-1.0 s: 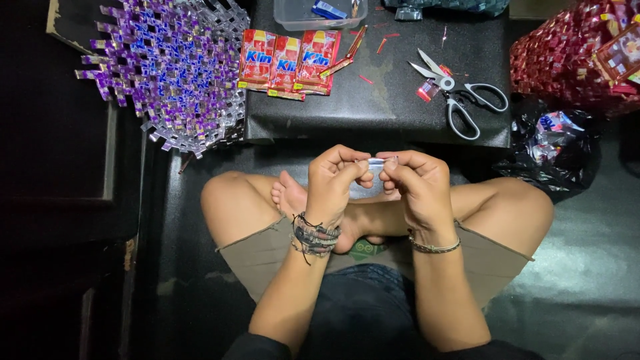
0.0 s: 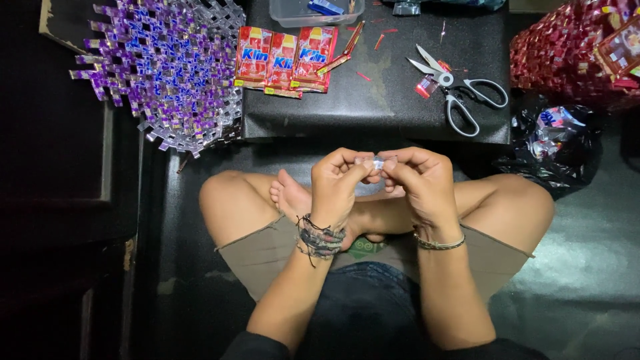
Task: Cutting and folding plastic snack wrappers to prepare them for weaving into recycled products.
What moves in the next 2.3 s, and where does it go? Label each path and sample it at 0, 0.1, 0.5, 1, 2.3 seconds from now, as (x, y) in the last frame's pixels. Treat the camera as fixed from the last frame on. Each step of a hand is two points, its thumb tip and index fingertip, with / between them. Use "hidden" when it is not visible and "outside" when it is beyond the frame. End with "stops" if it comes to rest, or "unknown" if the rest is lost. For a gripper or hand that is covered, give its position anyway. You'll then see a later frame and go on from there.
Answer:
left hand: (372, 162)/(371, 156) (368, 162)/(371, 154) (368, 167)/(377, 158) (355, 162)/(374, 148) (364, 163)/(375, 154)
right hand: (385, 163)/(383, 154) (388, 164)/(384, 155) (402, 161)/(397, 154) (405, 161)/(398, 160) (399, 164)/(392, 155)

